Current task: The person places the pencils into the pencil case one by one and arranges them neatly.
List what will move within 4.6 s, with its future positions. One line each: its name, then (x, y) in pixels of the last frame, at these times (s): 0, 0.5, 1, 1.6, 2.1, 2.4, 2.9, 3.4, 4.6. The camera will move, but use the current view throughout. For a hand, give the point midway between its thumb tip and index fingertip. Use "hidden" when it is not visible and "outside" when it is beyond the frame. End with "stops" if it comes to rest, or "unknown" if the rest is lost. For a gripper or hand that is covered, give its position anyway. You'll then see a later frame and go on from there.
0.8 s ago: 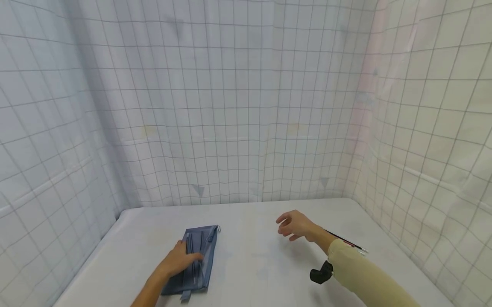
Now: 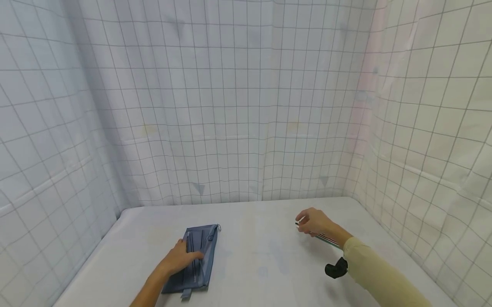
teal green pencil: (324, 240) (324, 240) (324, 240) (322, 240) (321, 240) (319, 235) (311, 226) (298, 223) (265, 231)
right hand: (289, 225) (303, 227) (315, 237) (314, 241) (314, 239) (311, 234) (302, 227) (290, 225) (255, 232)

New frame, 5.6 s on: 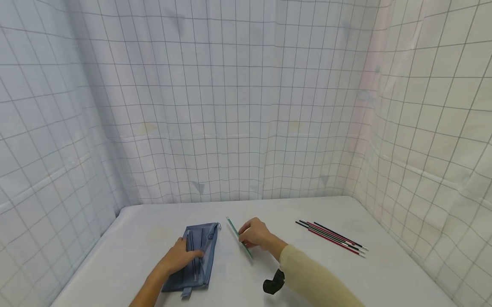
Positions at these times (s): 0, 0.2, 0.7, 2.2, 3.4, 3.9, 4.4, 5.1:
teal green pencil: (240, 238) (237, 243) (231, 250) hidden hidden hidden hidden hidden
right hand: (231, 237) (228, 241) (221, 247) (197, 246) (212, 238) (226, 233) (237, 230) (252, 226)

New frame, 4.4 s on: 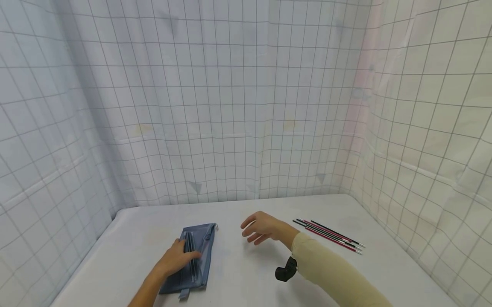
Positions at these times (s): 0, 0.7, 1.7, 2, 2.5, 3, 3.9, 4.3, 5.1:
right hand: (234, 231) (250, 227) (277, 223) (288, 223) (303, 226) (314, 231) (314, 236) (315, 236) (308, 230)

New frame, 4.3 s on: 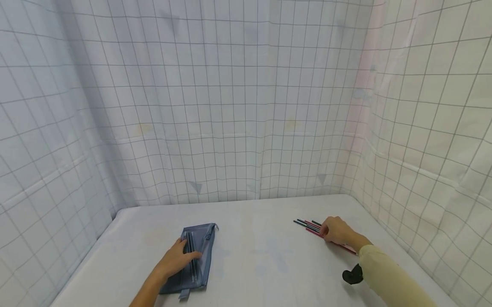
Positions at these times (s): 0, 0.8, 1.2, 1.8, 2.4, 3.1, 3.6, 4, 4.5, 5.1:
red pencil: (333, 241) (328, 233) (321, 226) (309, 222) (291, 223) (272, 226) (256, 236) (241, 244) (230, 250) (211, 259)
right hand: (315, 237) (309, 230) (302, 224) (289, 220) (272, 223) (254, 225) (239, 230) (226, 237) (216, 240) (200, 242)

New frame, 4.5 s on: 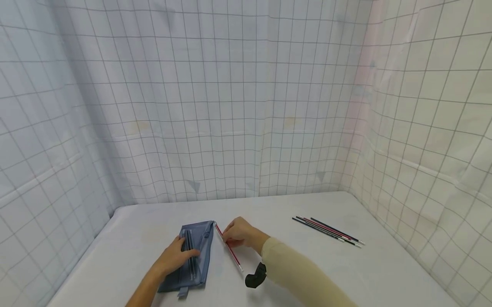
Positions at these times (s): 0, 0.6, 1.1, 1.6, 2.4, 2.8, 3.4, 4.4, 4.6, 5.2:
red pencil: (229, 248) (209, 257) (199, 256) (192, 256) stops
right hand: (214, 238) (198, 241) (196, 241) (194, 244) (199, 237) (206, 234) (218, 228) (247, 221) (253, 220) (274, 217)

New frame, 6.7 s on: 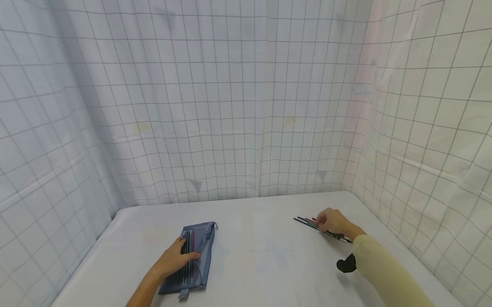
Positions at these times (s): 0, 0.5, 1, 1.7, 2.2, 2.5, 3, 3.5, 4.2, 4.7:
dark striped pencil: (323, 231) (323, 231) (322, 232) (322, 225) (319, 218) (315, 215) (305, 214) (296, 215) (283, 221) (270, 226)
right hand: (310, 227) (310, 230) (309, 231) (311, 224) (308, 218) (304, 216) (294, 214) (286, 214) (273, 219) (260, 222)

